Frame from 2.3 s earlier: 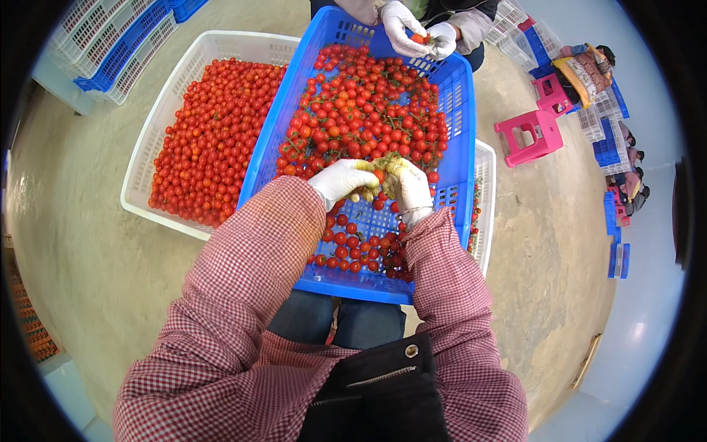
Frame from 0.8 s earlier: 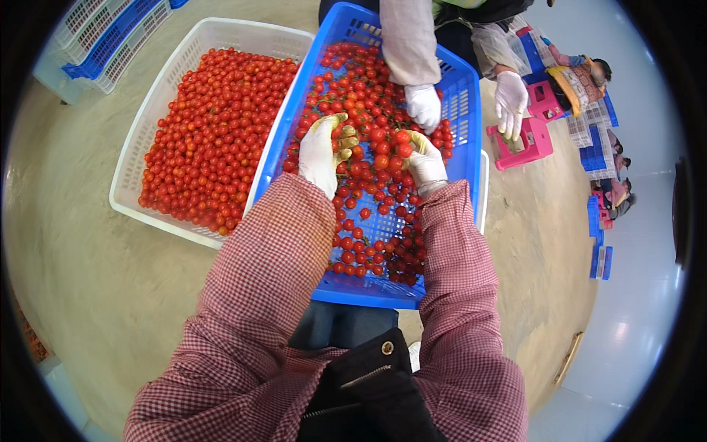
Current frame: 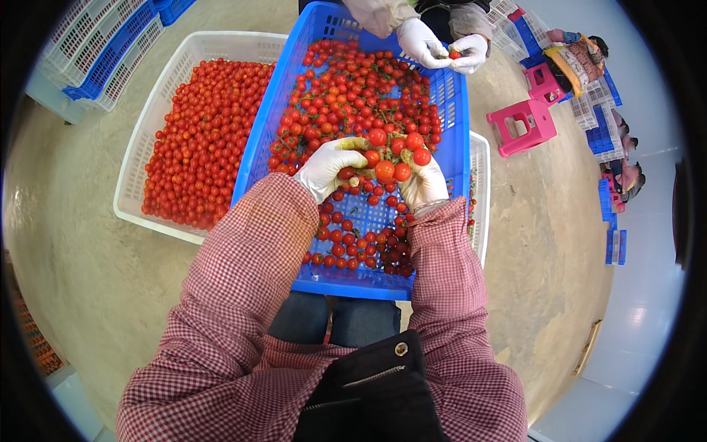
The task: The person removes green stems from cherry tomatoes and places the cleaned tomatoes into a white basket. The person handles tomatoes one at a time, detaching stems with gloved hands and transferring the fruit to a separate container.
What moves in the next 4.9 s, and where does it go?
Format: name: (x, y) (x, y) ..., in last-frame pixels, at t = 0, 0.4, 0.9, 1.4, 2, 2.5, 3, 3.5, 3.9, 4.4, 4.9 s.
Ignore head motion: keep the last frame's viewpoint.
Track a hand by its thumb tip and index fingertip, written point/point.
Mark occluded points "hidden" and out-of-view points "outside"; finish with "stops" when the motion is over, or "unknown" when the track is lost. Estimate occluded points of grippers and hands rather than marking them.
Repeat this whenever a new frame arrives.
red cherry tomato: (346, 173) (345, 170) hidden hidden (222, 88) hidden hidden hidden hidden hidden hidden
bunch of cherry tomatoes on a green stem: (395, 155) (412, 155) (406, 149) (405, 153) (408, 147) (403, 144) (389, 143) (382, 153) (408, 140) (439, 136) hidden
left hand: (368, 153)/(374, 146) (353, 134)/(370, 140) (383, 168)/(389, 162) (384, 163)/(383, 155) (238, 91)/(221, 66) (397, 169)/(382, 153) (395, 160)/(386, 154) (386, 153)/(378, 151) (359, 132)/(361, 124) (355, 130)/(361, 126) (328, 106)/(337, 104)
right hand: (410, 154)/(404, 136) (424, 153)/(414, 134) (417, 150)/(414, 135) (412, 149)/(416, 133) (409, 151)/(411, 132) (399, 149)/(407, 129) (393, 151)/(397, 129) (384, 160)/(382, 138) (420, 142)/(410, 127) (452, 138)/(446, 125) (497, 185)/(503, 180)

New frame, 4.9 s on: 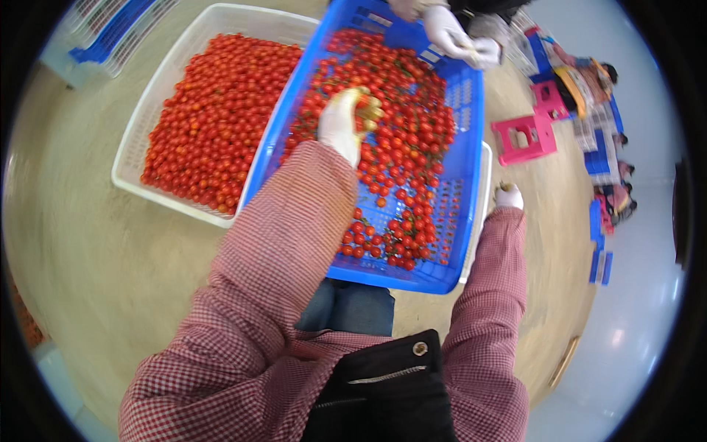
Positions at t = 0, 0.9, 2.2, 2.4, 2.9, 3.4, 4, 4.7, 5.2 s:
left hand: (356, 93)/(365, 93) (182, 129)/(182, 120) (325, 117)/(345, 84) (278, 63)/(283, 49) (204, 111)/(194, 97) (256, 154)/(255, 137) (169, 191)/(170, 176) (290, 38)/(333, 51) (311, 76)/(334, 85)
right hand: (498, 192)/(504, 187) (319, 191)/(314, 179) (307, 224)/(297, 204) (303, 227)/(291, 206) (312, 222)/(304, 197) (311, 205)/(303, 190) (315, 200)/(308, 187) (353, 164)/(351, 162) (343, 157)/(336, 140)

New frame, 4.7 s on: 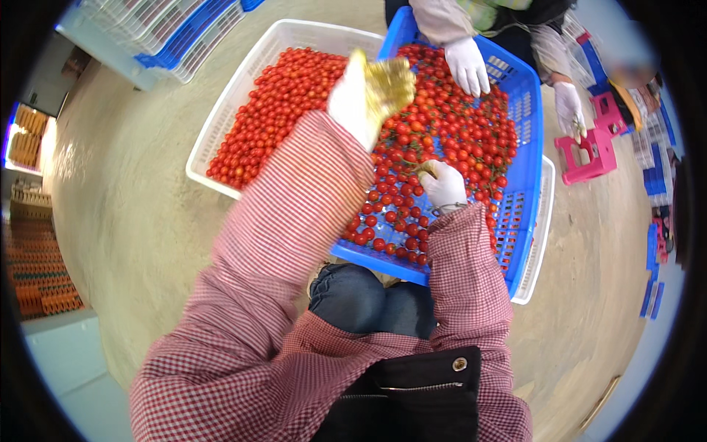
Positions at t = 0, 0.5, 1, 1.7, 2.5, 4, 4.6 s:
small cluster of cherry tomatoes: hidden (406, 145) (470, 146) (454, 145) (562, 175) hidden hidden
left hand: (359, 52)/(398, 64) (380, 88)/(401, 97) (441, 124)/(446, 125) (447, 141)/(450, 128) (410, 101)/(414, 103) (401, 99)/(409, 96) (403, 101)/(411, 100)
right hand: (421, 174)/(420, 171) (412, 167)/(405, 151) (479, 156)/(472, 144) (463, 158)/(459, 152) (556, 177)/(561, 167) (441, 174)/(428, 154) (415, 182)/(412, 167)

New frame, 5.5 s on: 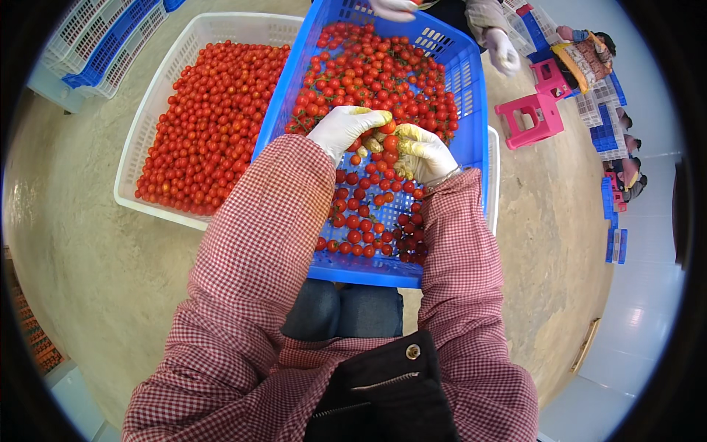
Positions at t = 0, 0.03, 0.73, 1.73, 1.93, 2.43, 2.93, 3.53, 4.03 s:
pair of cherry tomatoes on a stem: (389, 135) (390, 133) (242, 73) hidden hidden hidden hidden hidden hidden
red cherry tomato: hidden hidden hidden (389, 134) (380, 111) (329, 102) hidden hidden hidden
red cherry tomato: hidden hidden hidden (394, 152) (411, 148) hidden hidden hidden hidden
red cherry tomato: hidden hidden hidden hidden hidden hidden (374, 170) (388, 159) (342, 106)
left hand: (385, 117)/(387, 125) (383, 114)/(387, 125) (216, 75)/(261, 55) (384, 142)/(394, 127) (378, 114)/(376, 107) (328, 84)/(337, 81) (343, 91)/(353, 92) (374, 122)/(382, 120) (347, 84)/(356, 82)
right hand: (405, 140)/(391, 127) (408, 140)/(393, 126) (385, 161)/(376, 144) (403, 137)/(385, 126) (429, 130)/(408, 119) (422, 156)/(418, 142) (374, 176)/(383, 168) (396, 141)/(387, 147) (374, 148)/(377, 141)

